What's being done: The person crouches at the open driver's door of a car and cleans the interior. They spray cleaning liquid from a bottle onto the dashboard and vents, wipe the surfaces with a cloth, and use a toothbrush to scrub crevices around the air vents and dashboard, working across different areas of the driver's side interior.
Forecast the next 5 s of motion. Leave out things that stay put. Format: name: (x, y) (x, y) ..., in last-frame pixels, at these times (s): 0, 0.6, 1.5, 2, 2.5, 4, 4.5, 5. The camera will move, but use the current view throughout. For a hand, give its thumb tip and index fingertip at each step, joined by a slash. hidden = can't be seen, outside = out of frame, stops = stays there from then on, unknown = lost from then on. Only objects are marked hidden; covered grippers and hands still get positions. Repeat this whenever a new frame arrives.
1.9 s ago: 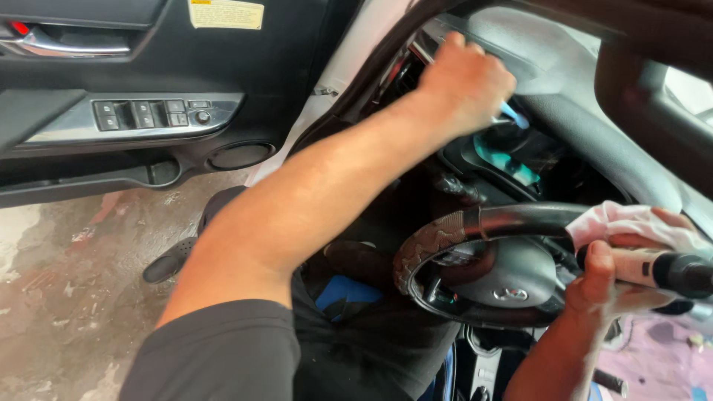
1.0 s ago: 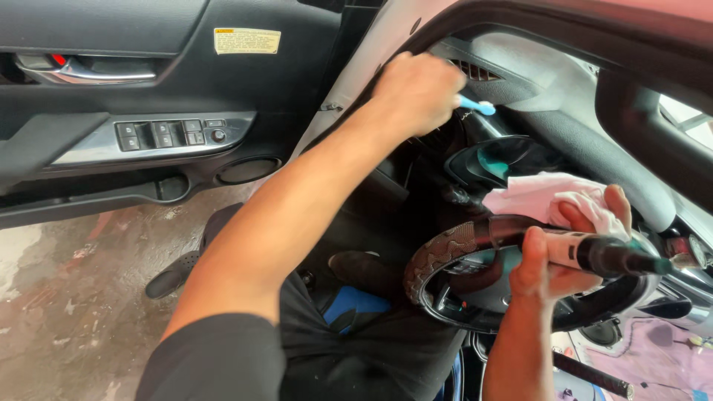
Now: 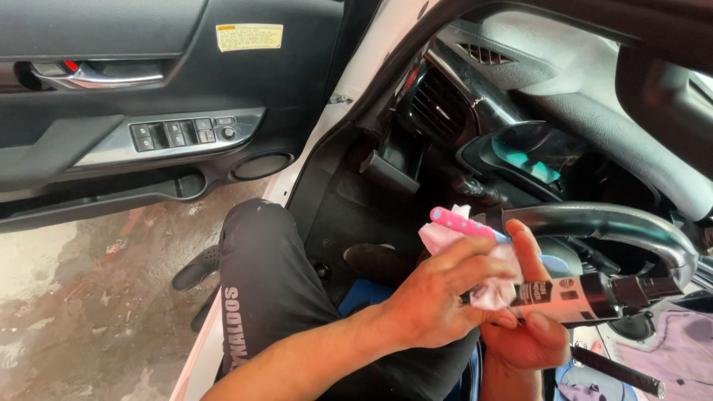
pink and blue toothbrush: (490, 234) (552, 267) (567, 264) (622, 327) (568, 293) hidden hidden (598, 305)
pale pink cloth: (474, 258) (428, 104) (451, 126) (433, 116) (454, 89) outside outside (168, 381)
black spray bottle: (579, 299) (623, 313) (630, 313) (658, 375) (629, 334) hidden hidden hidden
left hand: (504, 305)/(507, 269) (499, 100)/(506, 94) (552, 117)/(550, 115) (535, 108)/(534, 110) (454, 87)/(464, 62) outside unknown
right hand: (544, 319)/(515, 243) (601, 325)/(583, 263) (601, 318)/(593, 263) (646, 353)/(649, 305) (613, 317)/(594, 283) unknown

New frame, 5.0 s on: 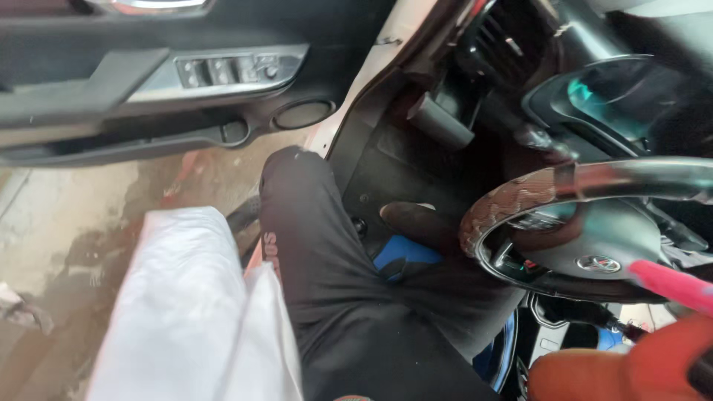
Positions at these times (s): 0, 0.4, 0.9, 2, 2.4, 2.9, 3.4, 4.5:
pink and blue toothbrush: (688, 291) (510, 225) (501, 207) (471, 182) (461, 173) (482, 214) (468, 222) (471, 220)
pale pink cloth: (195, 317) (362, 162) (449, 39) (405, 56) (441, 50) (499, 8) (441, 141) (410, 199)
black spray bottle: hidden (537, 247) (507, 237) (498, 120) (458, 204) (489, 246) (518, 233) (538, 251)
left hand: (59, 352)/(28, 325) (377, 156)/(370, 135) (479, 60)/(497, 33) (441, 51)/(437, 26) (503, 62)/(521, 38) (492, 32)/(488, 29) (437, 165)/(437, 156) (452, 230)/(459, 203)
right hand: (677, 330)/outside (483, 241)/(500, 233) (458, 228)/(476, 216) (457, 124)/(466, 123) (424, 202)/(434, 188) (443, 240)/(454, 224) (480, 247)/(467, 222) (498, 266)/(491, 243)

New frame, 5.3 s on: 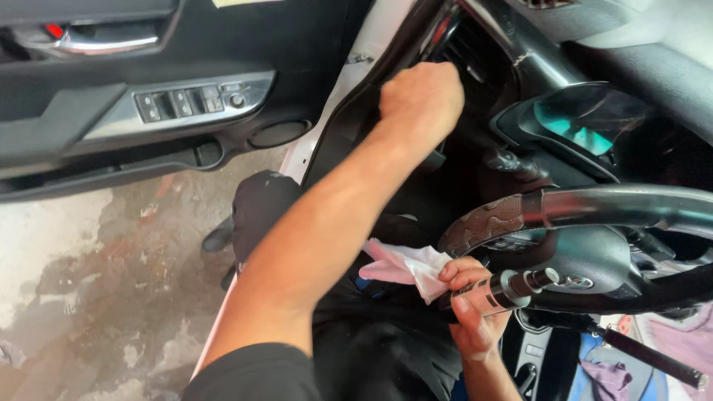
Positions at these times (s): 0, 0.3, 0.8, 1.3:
pink and blue toothbrush: (465, 138) (471, 110) (465, 96) hidden
pale pink cloth: (410, 266) (420, 272) (432, 275) (417, 274)
black spray bottle: (498, 292) (488, 288) (508, 301) (506, 309)
left hand: (439, 90)/(438, 91) (467, 133)/(453, 131) (474, 119)/(473, 122) (462, 99)/(460, 102)
right hand: (461, 306)/(458, 284) (454, 301)/(452, 280) (470, 310)/(468, 287) (470, 320)/(465, 296)

